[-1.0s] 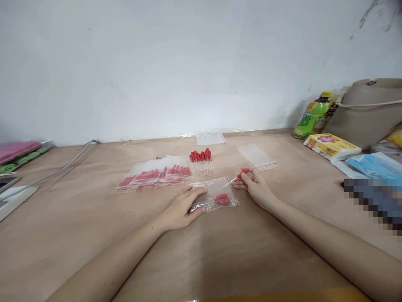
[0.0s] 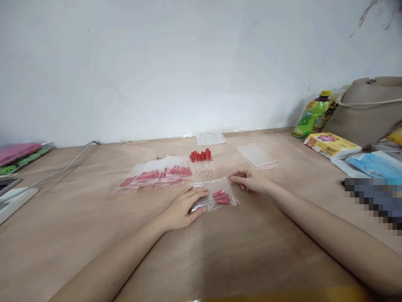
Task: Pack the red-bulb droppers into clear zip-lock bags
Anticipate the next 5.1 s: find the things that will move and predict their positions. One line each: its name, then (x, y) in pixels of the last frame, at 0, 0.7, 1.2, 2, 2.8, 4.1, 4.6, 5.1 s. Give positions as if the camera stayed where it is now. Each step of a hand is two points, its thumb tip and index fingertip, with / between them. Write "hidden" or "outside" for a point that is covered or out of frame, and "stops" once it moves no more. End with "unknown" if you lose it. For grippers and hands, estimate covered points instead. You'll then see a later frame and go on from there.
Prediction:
red-bulb dropper: (210, 162) (210, 160) (231, 157) (227, 183) (213, 190) hidden hidden hidden
red-bulb dropper: hidden hidden hidden hidden hidden (248, 168) (227, 183) (222, 187)
left hand: (205, 209)/(211, 195) (205, 206)/(212, 193) (205, 207)/(212, 193) (204, 206)/(209, 184) (204, 206)/(209, 185) (205, 208)/(210, 192) (205, 207)/(210, 188) (205, 207)/(211, 186)
right hand: (229, 180)/(228, 179) (204, 154)/(210, 155) (233, 147)/(236, 148) (239, 175)/(239, 174) (225, 185)/(223, 187) (248, 161)/(257, 154) (239, 174)/(238, 174) (232, 182)/(236, 182)

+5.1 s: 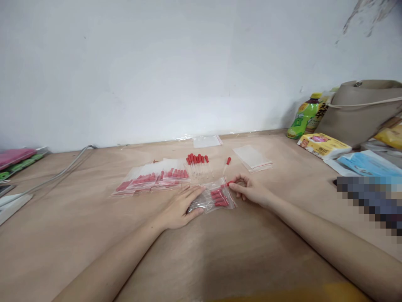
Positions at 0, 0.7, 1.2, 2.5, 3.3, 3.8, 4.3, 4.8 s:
clear zip-lock bag: (212, 196) (211, 196) (211, 196) (213, 199) (212, 198) (216, 198) (230, 175) (222, 159)
right hand: (229, 184)/(233, 183) (222, 185)/(221, 184) (225, 187)/(219, 184) (230, 189)/(220, 189) (225, 186)/(224, 181) (227, 180)/(228, 182) (238, 163)/(243, 165) (233, 155)/(236, 161)

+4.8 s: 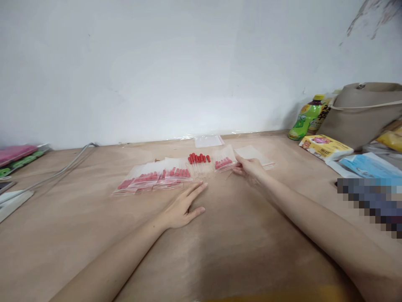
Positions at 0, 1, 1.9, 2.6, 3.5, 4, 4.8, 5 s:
clear zip-lock bag: (254, 154) (213, 171) (211, 194) (212, 193) (211, 192) (211, 193) (207, 193) (207, 193)
red-bulb dropper: hidden hidden (236, 173) (240, 178) (223, 186) (221, 192) (216, 197) (214, 197)
left hand: (203, 209)/(207, 185) (197, 197)/(196, 175) (204, 220)/(214, 208) (204, 220)/(214, 207) (205, 220)/(215, 205) (203, 212)/(211, 192) (203, 208)/(210, 191) (202, 205)/(209, 191)
right hand: (235, 155)/(238, 161) (230, 177)/(228, 182) (243, 168)/(240, 165) (252, 164)/(253, 168) (238, 178)/(240, 179) (230, 192)/(233, 188) (229, 192)/(228, 193) (227, 190)/(228, 190)

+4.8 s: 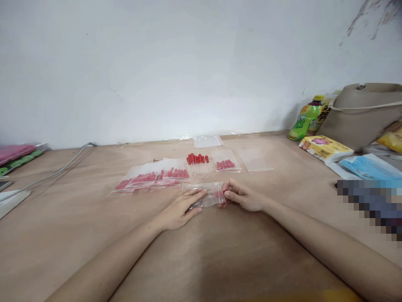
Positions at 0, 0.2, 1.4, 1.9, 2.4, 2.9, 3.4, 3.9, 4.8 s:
clear zip-lock bag: (205, 195) (205, 194) (212, 195) stops
red-bulb dropper: (207, 164) (207, 164) (207, 164) (225, 155) (239, 178) (225, 191) (213, 197) (211, 199) hidden
red-bulb dropper: hidden hidden hidden hidden hidden hidden hidden (204, 165) (233, 160)
left hand: (201, 209)/(208, 191) (200, 206)/(207, 192) (197, 206)/(208, 200) (196, 207)/(206, 199) (197, 207)/(204, 194) (198, 208)/(203, 190) (198, 208)/(204, 191) (197, 208)/(205, 196) (198, 209)/(205, 196)
right hand: (227, 193)/(226, 194) (226, 191)/(227, 191) (210, 163)/(212, 165) (222, 152)/(226, 150) (237, 173)/(248, 170) (232, 192)/(237, 187) (226, 195)/(228, 194) (221, 166)/(221, 167) (234, 148)/(238, 146)

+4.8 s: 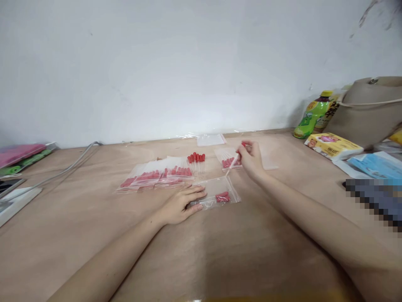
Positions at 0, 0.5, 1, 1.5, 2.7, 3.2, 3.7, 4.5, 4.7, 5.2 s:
red-bulb dropper: (236, 159) (238, 179) (218, 194) (217, 193) hidden hidden hidden hidden hidden hidden
red-bulb dropper: hidden hidden hidden (204, 163) (245, 174) (224, 187) (218, 189) hidden hidden hidden
red-bulb dropper: hidden hidden hidden hidden hidden hidden hidden (202, 164) (202, 164) (209, 158)
left hand: (201, 207)/(208, 194) (201, 206)/(208, 189) (202, 206)/(209, 189) (202, 206)/(210, 193) (202, 207)/(208, 188) (203, 207)/(207, 184) (203, 207)/(207, 184) (202, 207)/(211, 193) unknown
right hand: (238, 147)/(242, 144) (246, 170)/(251, 170) (231, 190)/(231, 189) (223, 166)/(222, 167) (248, 167)/(256, 165) (234, 186)/(237, 181) (234, 186)/(234, 185) (218, 167)/(216, 167) (204, 158)/(203, 153) (212, 150)/(210, 149)

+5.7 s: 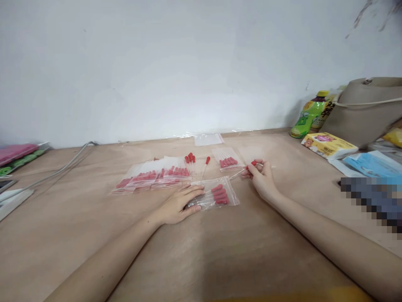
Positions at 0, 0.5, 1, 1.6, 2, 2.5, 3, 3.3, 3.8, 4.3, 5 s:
clear zip-lock bag: (227, 159) (227, 159) (227, 159) (227, 159) (227, 159) (227, 159) (227, 159) (227, 159) (227, 159) (234, 158) (244, 159)
clear zip-lock bag: (215, 193) (215, 194) (213, 192) (215, 193) (236, 161) (218, 156) (216, 158) (216, 158) (216, 158) (218, 158) (230, 158)
clear zip-lock bag: (258, 155) (258, 155) (258, 155) (258, 155) (258, 155) (258, 155) (257, 157) (257, 156) (213, 204) (211, 210) (208, 205)
red-bulb dropper: (244, 169) (232, 176) (216, 186) hidden hidden hidden hidden hidden hidden hidden hidden
left hand: (201, 207)/(207, 193) (200, 207)/(205, 186) (200, 207)/(207, 187) (199, 207)/(208, 192) (196, 199)/(201, 183) (197, 200)/(202, 187) (197, 201)/(202, 188) (197, 201)/(201, 189) (186, 192)/(192, 177) (197, 210)/(209, 204) (202, 210)/(207, 199)
right hand: (248, 163)/(255, 162) (238, 172)/(241, 171) (223, 183)/(221, 185) (221, 183)/(220, 181) (245, 152)/(242, 154) (219, 156)/(221, 157) (247, 161)/(255, 159) (254, 163)/(255, 163) (216, 201)/(213, 206) (218, 168)/(215, 158) (211, 162)/(214, 162)

